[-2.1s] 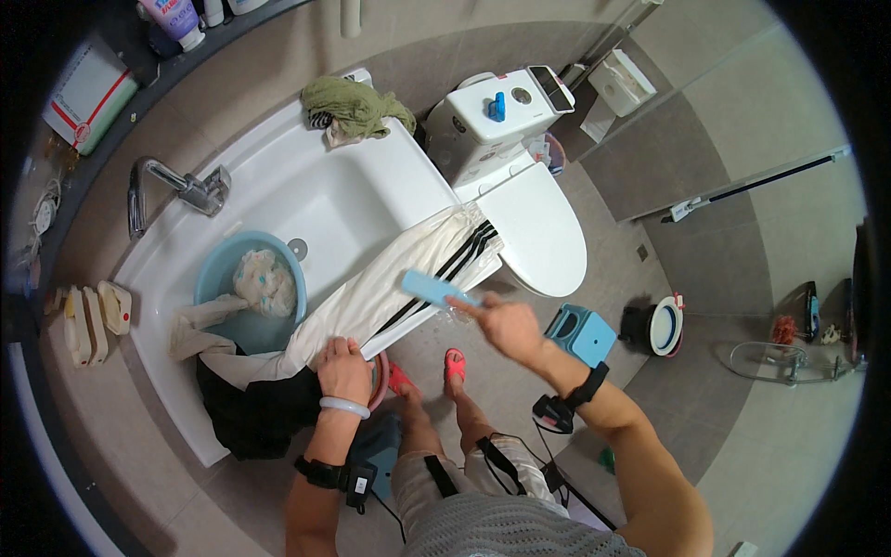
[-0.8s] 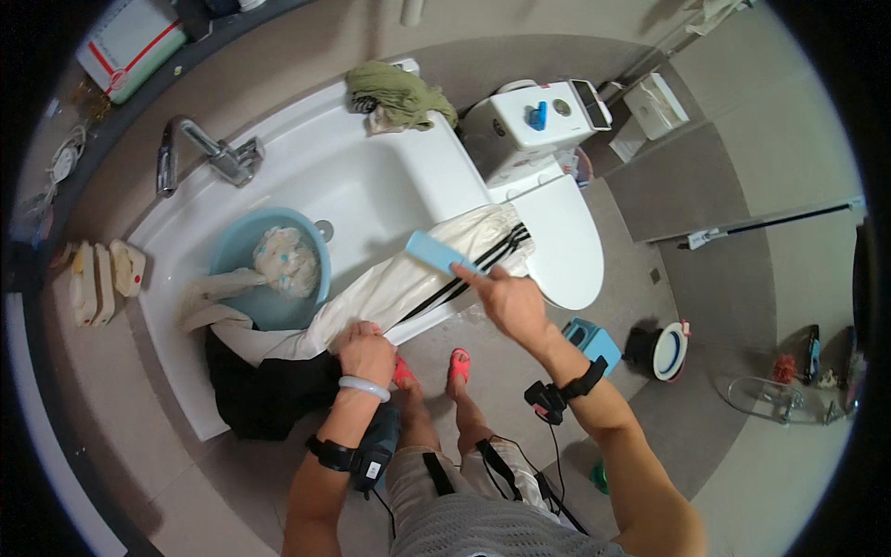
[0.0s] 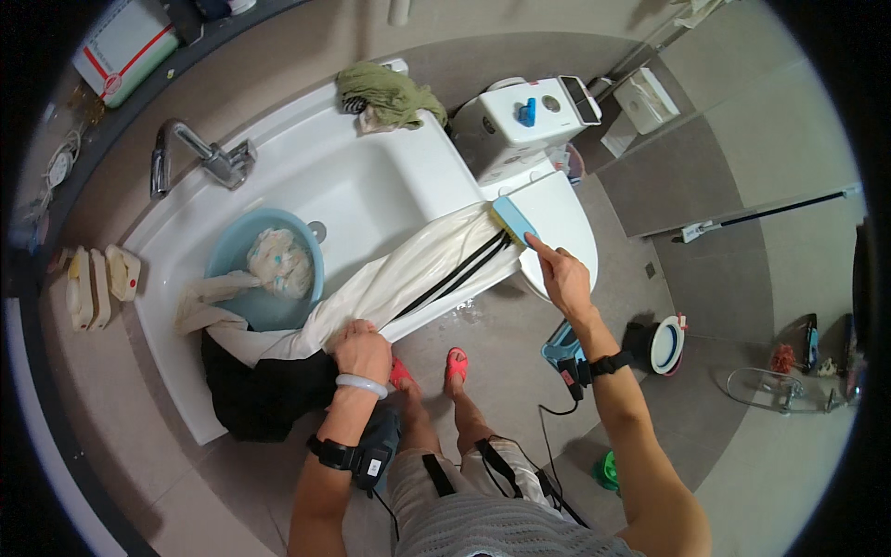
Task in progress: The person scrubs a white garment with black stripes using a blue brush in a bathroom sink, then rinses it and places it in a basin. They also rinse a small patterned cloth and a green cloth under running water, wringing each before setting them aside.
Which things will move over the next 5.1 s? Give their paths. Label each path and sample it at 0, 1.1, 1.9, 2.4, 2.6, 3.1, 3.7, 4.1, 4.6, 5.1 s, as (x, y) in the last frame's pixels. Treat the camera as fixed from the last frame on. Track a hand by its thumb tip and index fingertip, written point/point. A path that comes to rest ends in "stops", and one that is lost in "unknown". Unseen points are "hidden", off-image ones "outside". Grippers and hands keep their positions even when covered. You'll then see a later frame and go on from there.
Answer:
blue scrub brush: (515, 221) (465, 251) (481, 208) (479, 187) (458, 210) (447, 203) (467, 194) (428, 255) (430, 242) (396, 263)
white garment with black stripes: (363, 304) (354, 328) (367, 324) (360, 322) (353, 321) (354, 321) (353, 320) (336, 325) (232, 364) (181, 346)
left hand: (381, 343)/(370, 335) (344, 361)/(342, 362) (359, 356)/(355, 354) (358, 351)/(355, 351) (358, 351)/(354, 350) (359, 345)/(357, 346) (358, 345)/(356, 346) (348, 348)/(347, 347) (291, 345)/(285, 340) (118, 338)/(115, 332)
right hand: (543, 263)/(529, 238) (504, 297)/(484, 265) (506, 249)/(492, 220) (503, 233)/(487, 201) (497, 243)/(472, 215) (485, 239)/(464, 218) (499, 244)/(480, 214) (483, 283)/(457, 258) (465, 282)/(451, 255) (428, 301)/(414, 274)

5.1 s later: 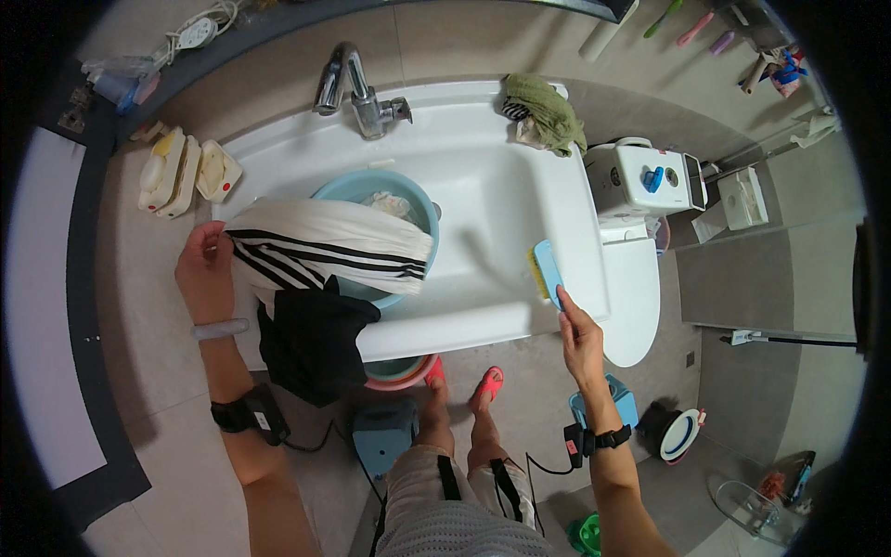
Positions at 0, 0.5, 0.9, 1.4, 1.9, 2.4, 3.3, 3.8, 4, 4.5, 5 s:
blue scrub brush: (548, 274) (460, 270) (342, 258) (356, 269) (351, 259) (309, 231) (350, 270) (359, 271) (355, 254) (361, 259) (397, 249)
white garment with black stripes: (306, 272) (312, 268) (303, 273) (294, 266) (292, 263) (292, 264) (285, 259) (292, 260) (294, 260) (298, 265) (302, 276)
left hand: (228, 234)/(225, 225) (327, 282)/(327, 279) (337, 306)/(342, 296) (332, 301)/(336, 296) (327, 301)/(331, 298) (332, 295)/(333, 295) (324, 291)/(322, 287) (328, 290)/(324, 288) (330, 289)/(325, 286) (331, 285)/(329, 284) (305, 249)/(304, 246)
right hand: (563, 316)/(563, 289) (497, 307)/(483, 278) (383, 278)/(365, 258) (376, 272)/(375, 270) (374, 258)/(376, 254) (332, 245)/(338, 242) (367, 268)/(372, 267) (375, 276)/(378, 275) (374, 262)/(376, 262) (381, 265)/(382, 264) (426, 268)/(417, 252)

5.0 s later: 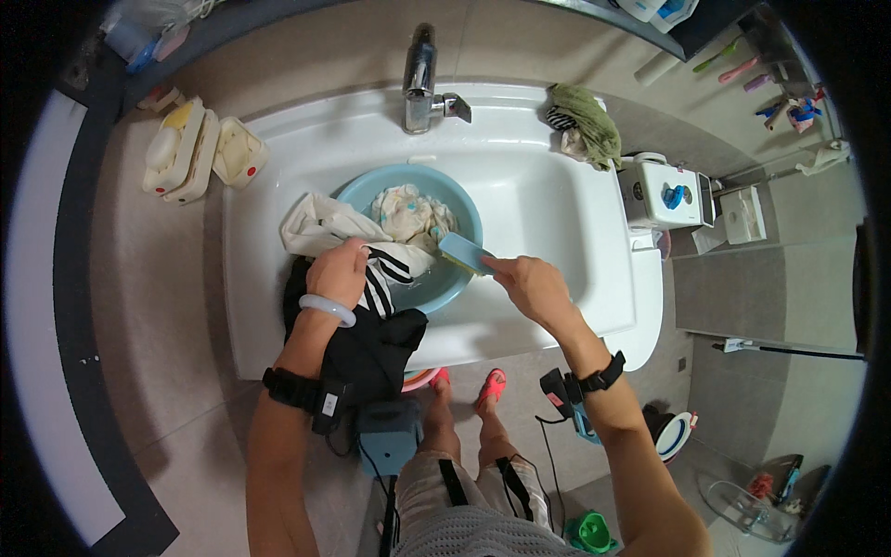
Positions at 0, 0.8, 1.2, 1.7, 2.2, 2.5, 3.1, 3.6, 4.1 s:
blue scrub brush: (466, 255) (497, 204) (454, 182) (455, 183) (656, 208) (647, 216) (589, 309) (562, 306) (537, 336)
white garment with black stripes: (358, 283) (402, 268) (365, 272) (372, 275) (538, 281) (545, 301) (528, 306) (509, 308) (505, 339)
left hand: (363, 251)/(358, 248) (330, 210)/(337, 193) (311, 234)/(323, 218) (322, 254)/(331, 227) (522, 312)/(531, 288) (545, 330)/(555, 310) (523, 363)/(525, 327) (509, 345)/(511, 325) (517, 371)/(517, 365)
right hand: (499, 277)/(487, 258) (502, 255)/(513, 231) (458, 238)/(460, 225) (464, 235)/(469, 231) (663, 258)/(661, 254) (658, 252)/(660, 248) (617, 346)/(604, 316) (599, 334)/(579, 310) (579, 363)/(560, 341)

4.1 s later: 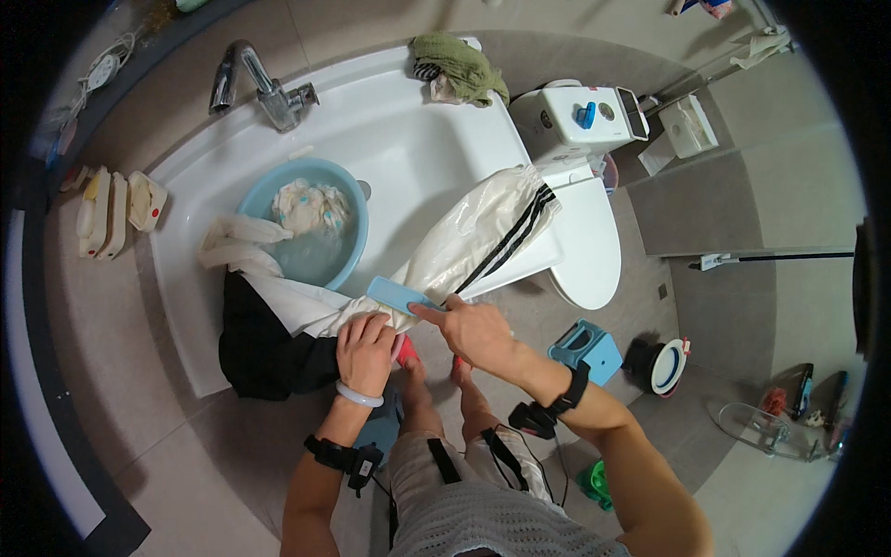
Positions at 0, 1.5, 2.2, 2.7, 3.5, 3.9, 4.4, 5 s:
blue scrub brush: (401, 297) (370, 302) (475, 256) (508, 236) (427, 299) (443, 280) (410, 295) (468, 268)
white garment with black stripes: (369, 306) (340, 316) (367, 301) (374, 294) (388, 294) (396, 293) (377, 302) (383, 292)
left hand: (390, 338)/(390, 331) (373, 336)/(374, 333) (381, 326)/(381, 324) (384, 322)/(382, 319) (383, 320)/(383, 321) (397, 314)/(394, 315) (391, 321)/(385, 319) (390, 316)/(384, 315)
right hand: (460, 317)/(430, 297) (433, 321)/(400, 304) (503, 296)/(480, 273) (536, 272)/(517, 248) (486, 329)/(452, 304) (497, 312)/(469, 286) (475, 322)/(443, 296) (506, 316)/(483, 283)

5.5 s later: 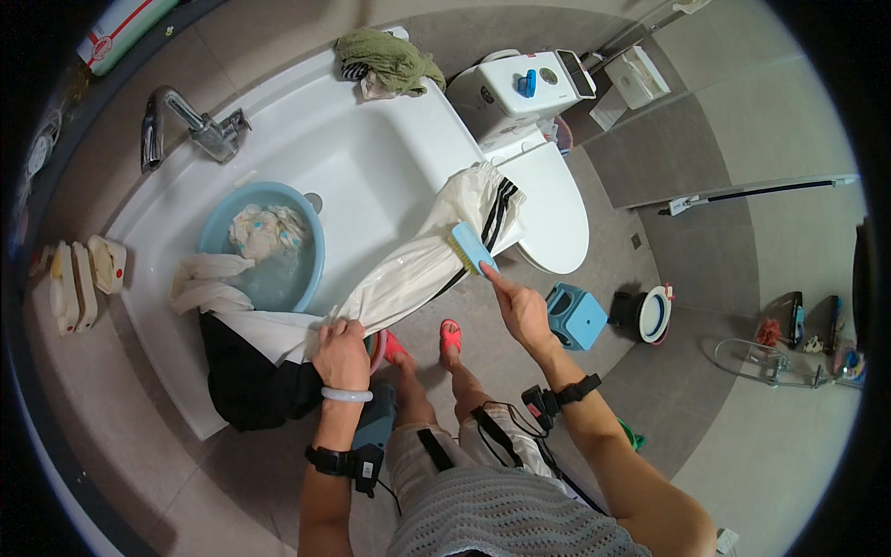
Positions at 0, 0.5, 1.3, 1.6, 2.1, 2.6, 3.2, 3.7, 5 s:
blue scrub brush: (473, 249) (417, 292) (448, 276) (402, 310) (462, 278) (479, 254) (452, 276) (487, 219) (481, 217)
right hand: (492, 300)/(478, 272) (462, 320)/(446, 293) (492, 311)/(469, 284) (473, 330)/(446, 304) (495, 319)/(474, 293) (505, 297)/(485, 269) (500, 305)/(477, 277) (519, 254)/(501, 225) (520, 241)/(508, 214)

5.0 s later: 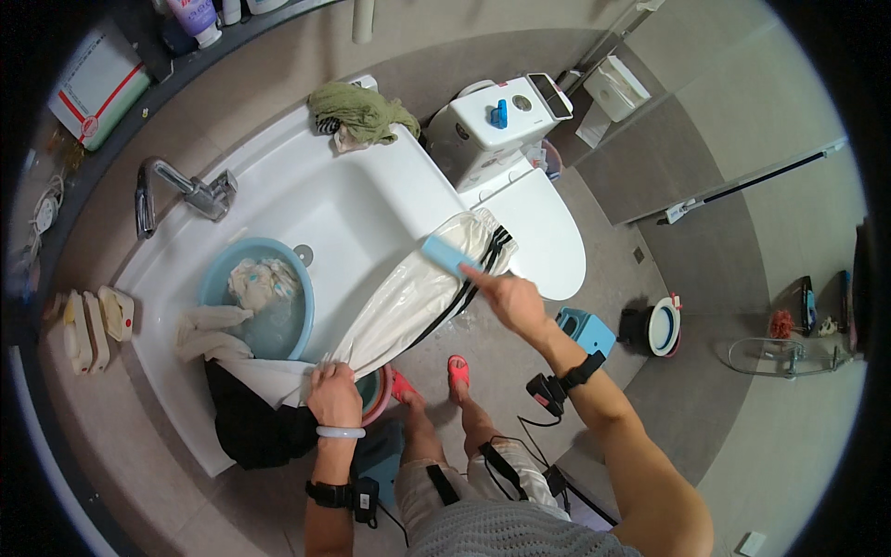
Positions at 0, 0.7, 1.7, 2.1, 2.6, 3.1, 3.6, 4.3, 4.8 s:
blue scrub brush: (452, 259) (447, 239) (368, 302) (312, 334) (332, 307) (397, 225) (408, 206) (404, 193) (402, 190)
white garment with black stripes: (349, 352) (328, 367) (199, 396) (187, 407) (181, 377) (194, 350) (201, 363) stops
small white patterned cloth: (263, 283) (263, 283) (263, 283) (263, 283) (263, 283) (263, 283) (267, 283) (208, 300) (239, 311)
left hand: (348, 374)/(348, 375) (334, 387)/(334, 387) (121, 439)/(120, 432) (139, 411)/(136, 407) (259, 370)/(250, 338) (259, 329)/(253, 331) (240, 280)/(235, 274) (163, 313)/(161, 309) (212, 334)/(207, 313)
right hand: (493, 278)/(478, 254) (485, 270)/(473, 246) (404, 335)/(390, 312) (351, 360)/(331, 335) (368, 334)/(349, 308) (435, 248)/(416, 221) (438, 231)/(432, 193) (430, 221)/(429, 191) (426, 225)/(421, 194)

